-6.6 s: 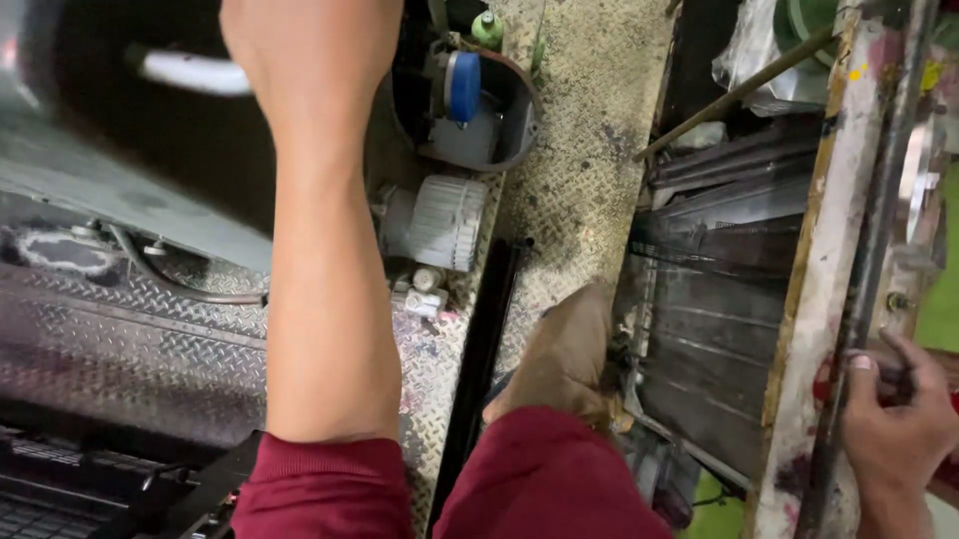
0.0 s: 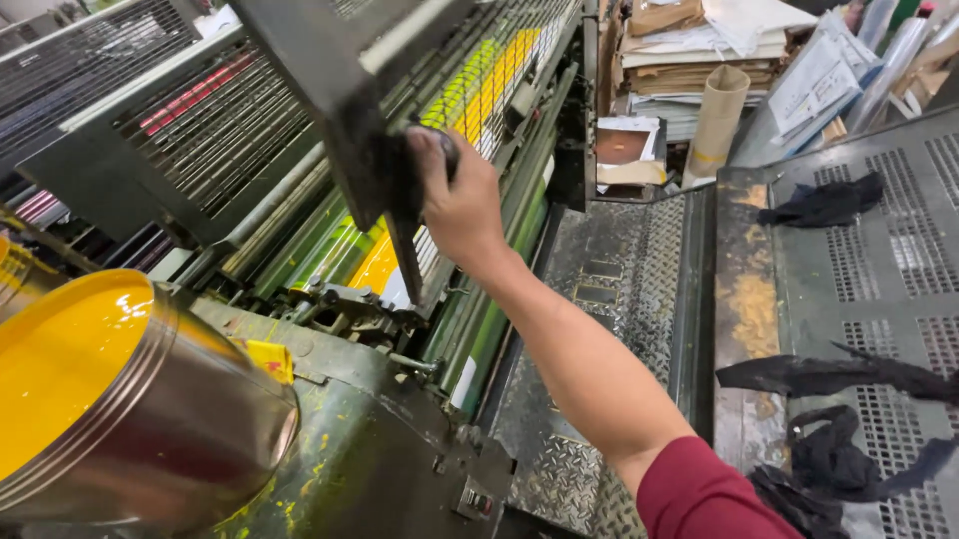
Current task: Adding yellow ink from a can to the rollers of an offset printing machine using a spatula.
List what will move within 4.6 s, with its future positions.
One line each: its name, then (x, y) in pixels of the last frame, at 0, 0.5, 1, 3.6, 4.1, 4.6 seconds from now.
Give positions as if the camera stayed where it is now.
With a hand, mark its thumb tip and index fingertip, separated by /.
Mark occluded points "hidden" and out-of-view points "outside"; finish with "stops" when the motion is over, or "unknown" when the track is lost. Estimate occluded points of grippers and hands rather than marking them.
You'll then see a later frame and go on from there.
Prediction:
hinged metal grille safety guard: (427, 105) (470, 114) (566, 162) (508, 340) (509, 331) (509, 331)
right hand: (419, 135)/(414, 138) (466, 145)/(461, 176) (603, 296)/(610, 324) (505, 420)/(506, 430) (505, 414)/(507, 421) (544, 468)/(552, 453)

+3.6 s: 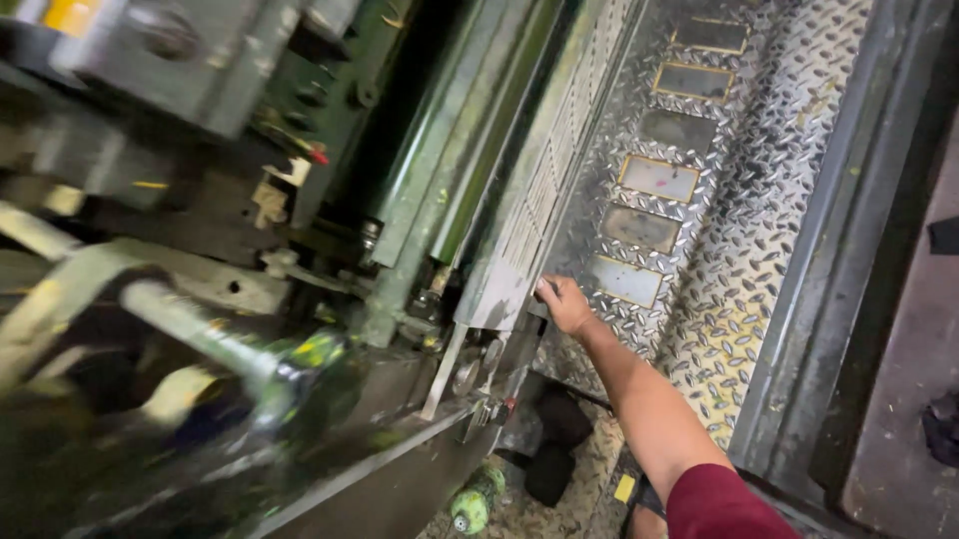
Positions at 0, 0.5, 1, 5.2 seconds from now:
right hand: (539, 282)/(539, 292) (541, 279)/(542, 285) (595, 359)/(608, 335) unknown

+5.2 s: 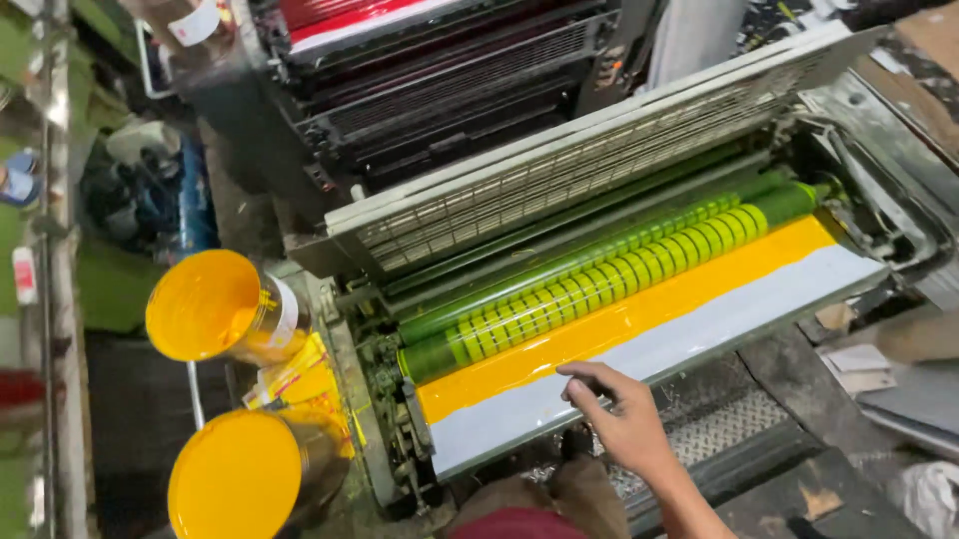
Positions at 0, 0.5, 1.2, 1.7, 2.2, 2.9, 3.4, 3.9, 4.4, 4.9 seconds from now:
black-handled ink spatula: hidden hidden hidden (263, 412) (275, 415) (268, 403) (217, 398) (149, 424) (469, 352) (735, 272)
right hand: (567, 386)/(557, 368) (567, 332)/(553, 323) (324, 383)/(312, 377) (465, 390)/(460, 377) (479, 402)/(475, 390) (480, 411)/(480, 400) (479, 414)/(478, 404) (491, 411)/(485, 403) (507, 376)/(485, 401) (760, 288)/(751, 278)

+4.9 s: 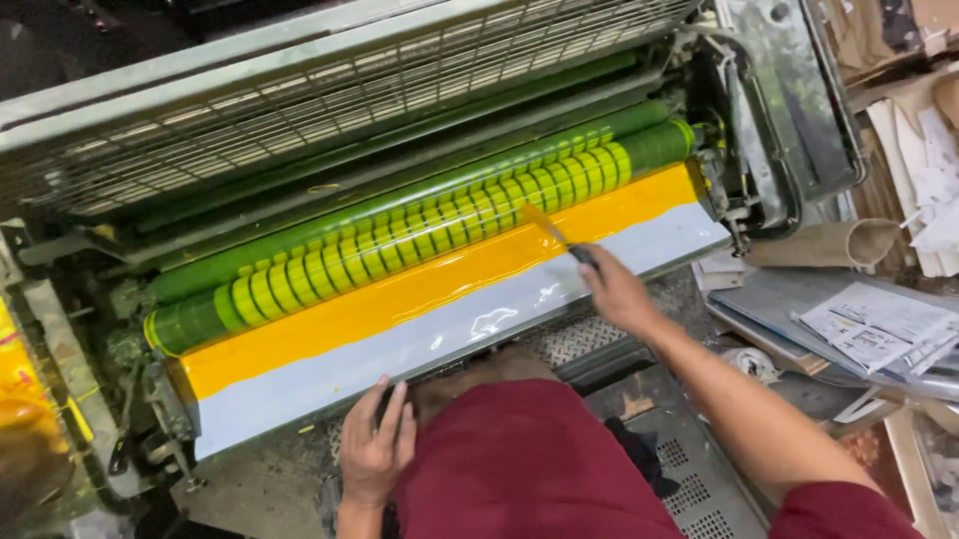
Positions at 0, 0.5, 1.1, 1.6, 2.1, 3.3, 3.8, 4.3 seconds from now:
black-handled ink spatula: (563, 240) (717, 193) (674, 193) (604, 224) (525, 246) (376, 308) (311, 336) (229, 363)
left hand: (406, 408)/(399, 384) (348, 462)/(328, 443) (354, 499)/(329, 485) (349, 501)/(322, 489) (354, 515)/(326, 503) (329, 526)/(306, 523) outside outside
right hand: (579, 267)/(580, 249) (743, 191)/(734, 182) (692, 200)/(684, 181) (622, 222)/(614, 211) (544, 249)/(540, 241) (393, 302)/(397, 294) (326, 325)/(325, 316) (243, 356)/(246, 343)

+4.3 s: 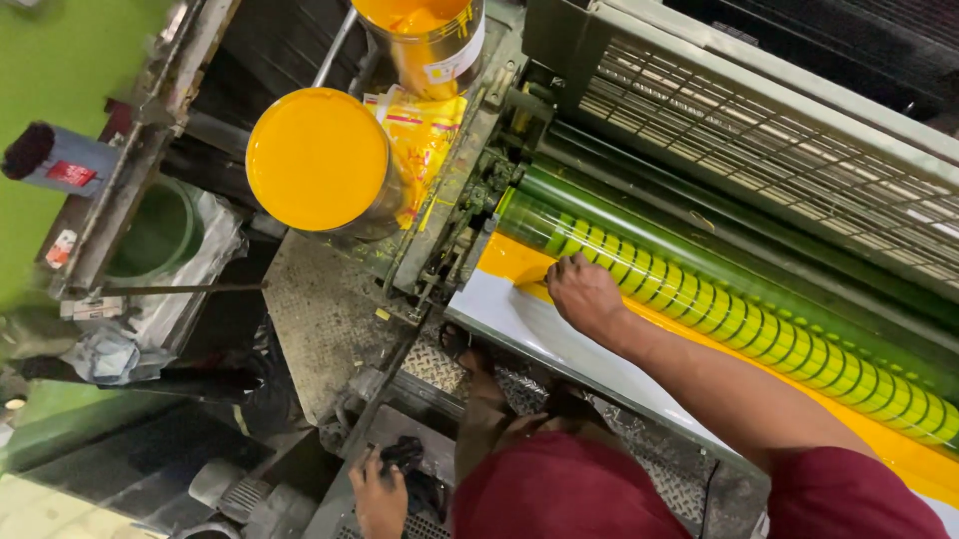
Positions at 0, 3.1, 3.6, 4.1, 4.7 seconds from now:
black-handled ink spatula: (539, 279) hidden (813, 392) outside (888, 443)
right hand: (560, 286)/(566, 279) (744, 353)/(748, 354) (823, 407)/(831, 404) outside (910, 456)/(912, 453)

